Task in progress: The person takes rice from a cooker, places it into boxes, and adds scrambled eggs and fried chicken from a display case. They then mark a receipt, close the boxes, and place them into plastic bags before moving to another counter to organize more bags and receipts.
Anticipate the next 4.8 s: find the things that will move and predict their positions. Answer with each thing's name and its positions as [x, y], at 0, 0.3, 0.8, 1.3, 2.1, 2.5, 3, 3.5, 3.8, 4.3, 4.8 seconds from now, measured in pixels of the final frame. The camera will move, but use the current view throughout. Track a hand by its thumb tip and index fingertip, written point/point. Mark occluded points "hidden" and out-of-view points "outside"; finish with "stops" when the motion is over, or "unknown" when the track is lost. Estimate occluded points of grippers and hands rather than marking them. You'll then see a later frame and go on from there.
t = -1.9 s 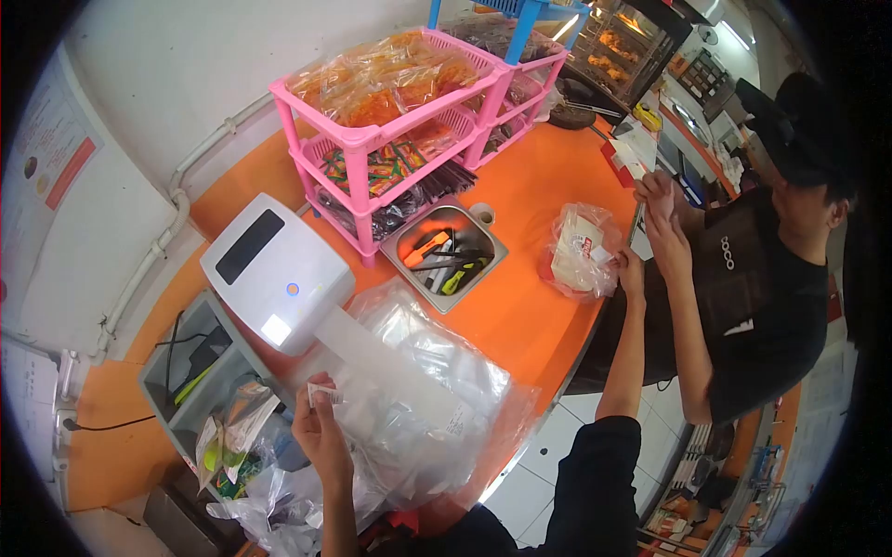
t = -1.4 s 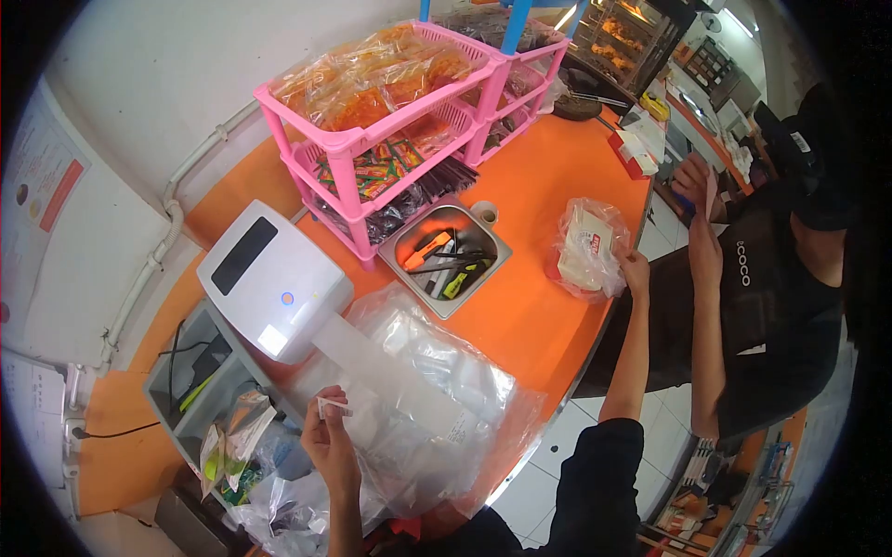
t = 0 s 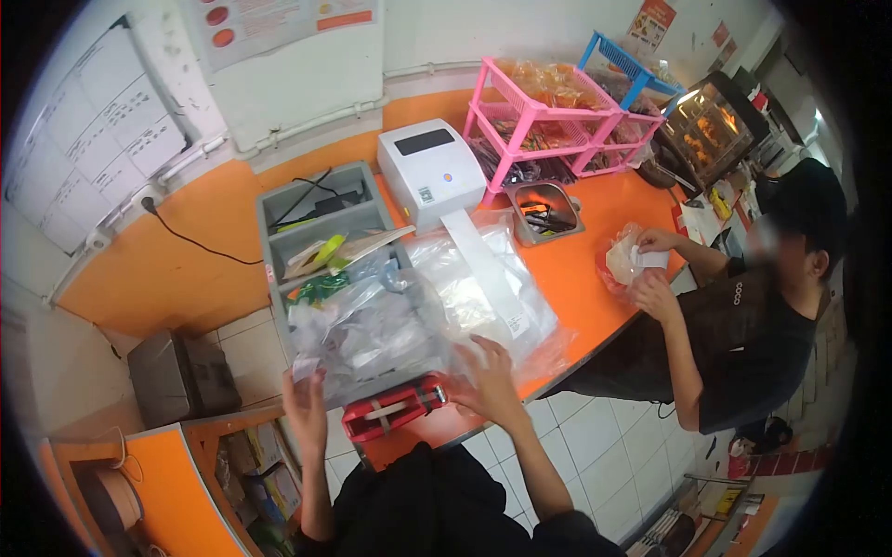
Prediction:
white printed label sticker: [304, 368] [313, 365] [304, 371] [126, 499] outside outside outside [737, 488] [738, 477] [772, 388] [771, 333]
clear plastic bag: [374, 334] [360, 339] [380, 391] [234, 496] outside outside outside [725, 529] [750, 495] [787, 402] [780, 310]
left hand: [314, 377]/[309, 366] [341, 379]/[304, 352] [360, 414]/[312, 373] [190, 522]/[131, 502] outside outside outside [730, 493]/[744, 482] [732, 483]/[741, 475] [769, 387]/[778, 381] [768, 336]/[776, 325]
right hand: [458, 385]/[462, 342] [427, 380]/[421, 351] [435, 443]/[431, 431] [426, 339]/[423, 329] outside outside outside [731, 542]/[732, 535] [765, 491]/[767, 485] [801, 409]/[800, 407] [784, 297]/[786, 292]

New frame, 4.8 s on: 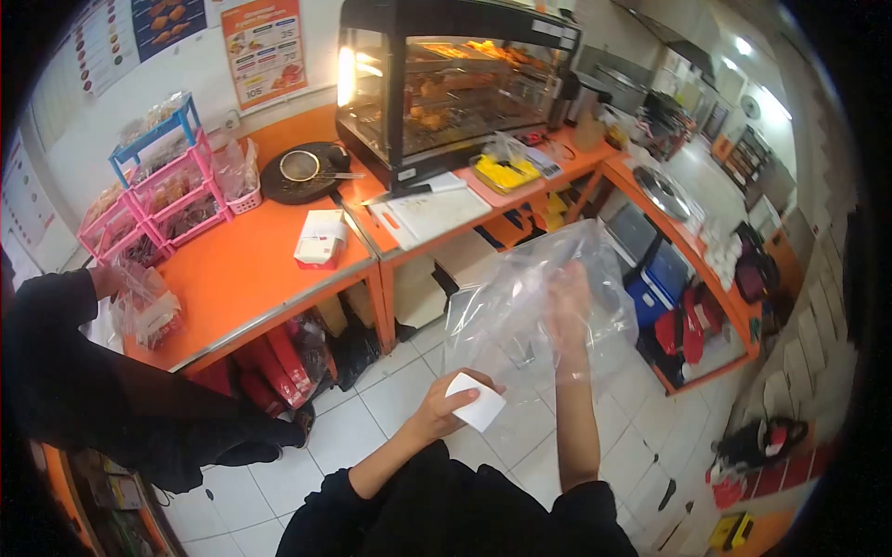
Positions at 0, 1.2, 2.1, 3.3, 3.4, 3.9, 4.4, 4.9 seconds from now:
white printed label sticker: [475, 401] [356, 215] [346, 213] [325, 232] [328, 240] [329, 180] hidden hidden
clear plastic bag: [537, 323] [346, 249] [324, 264] [319, 250] [323, 247] [275, 190] [280, 122] [305, 182]
red and white food box: [321, 240] [321, 240] [321, 240] [321, 240] [317, 234] [312, 183] [273, 121] [315, 208]
left hand: [486, 406]/[477, 379] [361, 214]/[351, 215] [342, 221]/[330, 222] [324, 232]/[305, 224] [306, 244]/[287, 244] [248, 180]/[240, 186] [260, 134]/[251, 131] [249, 172]/[253, 165]
right hand: [547, 282]/[560, 264] [356, 209]/[353, 209] [347, 214]/[341, 206] [335, 236]/[298, 241] [338, 234]/[297, 242] [319, 187]/[293, 162] [299, 112]/[289, 100] [315, 203]/[299, 207]

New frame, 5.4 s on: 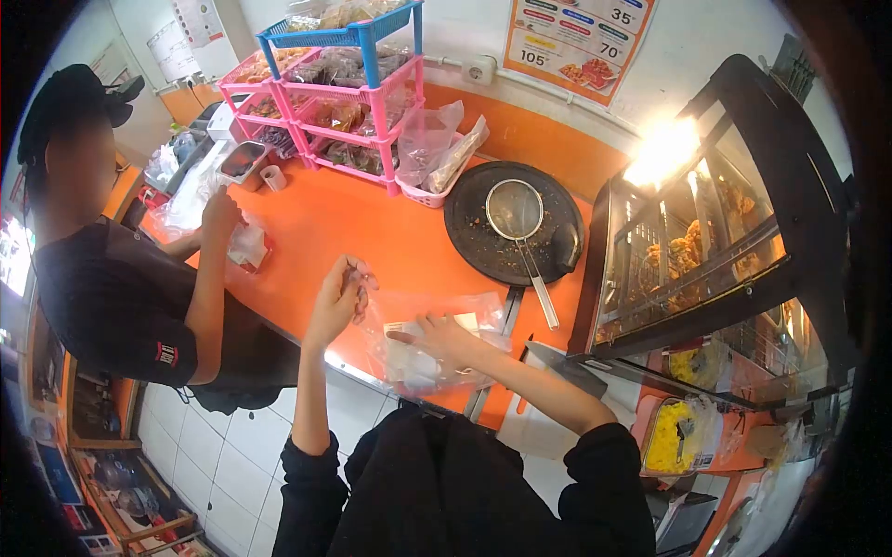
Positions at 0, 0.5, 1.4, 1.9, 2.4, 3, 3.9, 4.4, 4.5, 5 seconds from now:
clear plastic bag: [429, 338] [429, 344] [425, 327] [391, 367] [397, 370] [354, 399] [375, 370] [451, 400] [438, 441] [435, 448]
red and white food box: [431, 348] [427, 357] [421, 353] [413, 357] [405, 355] [415, 401] [430, 366] [440, 342] [472, 402] [434, 456]
left hand: [358, 271]/[364, 274] [337, 298]/[329, 290] [430, 337]/[401, 305] [445, 372]/[418, 347] [416, 361]/[408, 357] [353, 357]/[365, 387] [381, 328]/[389, 341] [489, 390]/[504, 368] [490, 429]/[507, 406] [465, 451]/[485, 432]
right hand: [437, 360]/[396, 334] [466, 346]/[467, 329] [413, 340]/[421, 317] [394, 393]/[405, 343] [388, 387]/[384, 365] [491, 324]/[448, 331] [455, 388]/[473, 326] [413, 449]/[410, 427] [436, 446]/[432, 419] [446, 429]/[425, 400]

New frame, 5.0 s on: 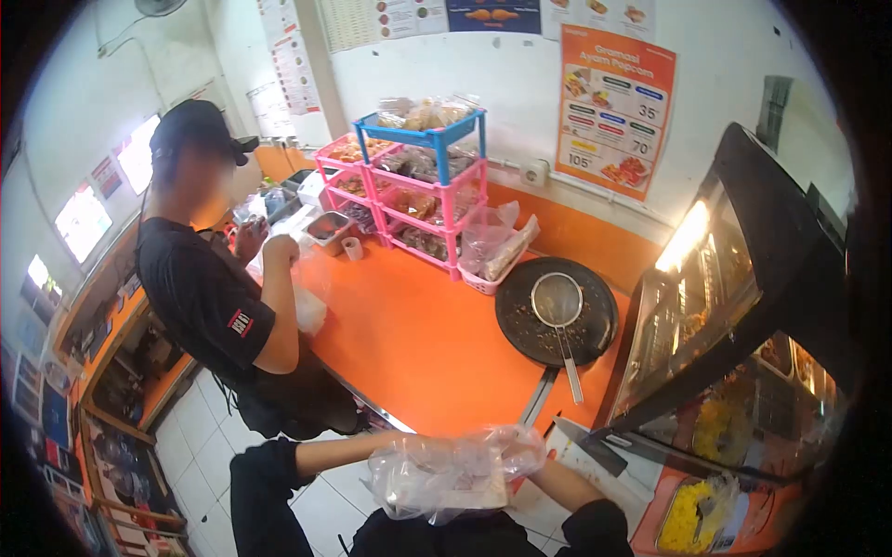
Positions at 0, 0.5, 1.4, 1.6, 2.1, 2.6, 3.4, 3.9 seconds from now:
clear plastic bag: [449, 472] [434, 450] [449, 449] [429, 470] [362, 518] outside [167, 443] [166, 355]
red and white food box: [446, 480] [433, 447] [455, 427] [441, 460] [369, 510] outside [165, 442] [165, 354]
left hand: [472, 468]/[492, 456] [441, 450]/[446, 438] [455, 453]/[453, 441] [436, 476]/[437, 471] unknown
right hand: [463, 464]/[450, 437] [449, 455]/[457, 438] [467, 465]/[446, 443] [451, 442]/[435, 421] [344, 486]/[359, 477] [226, 539]/[242, 533] [150, 434]/[165, 433] [158, 343]/[168, 346]

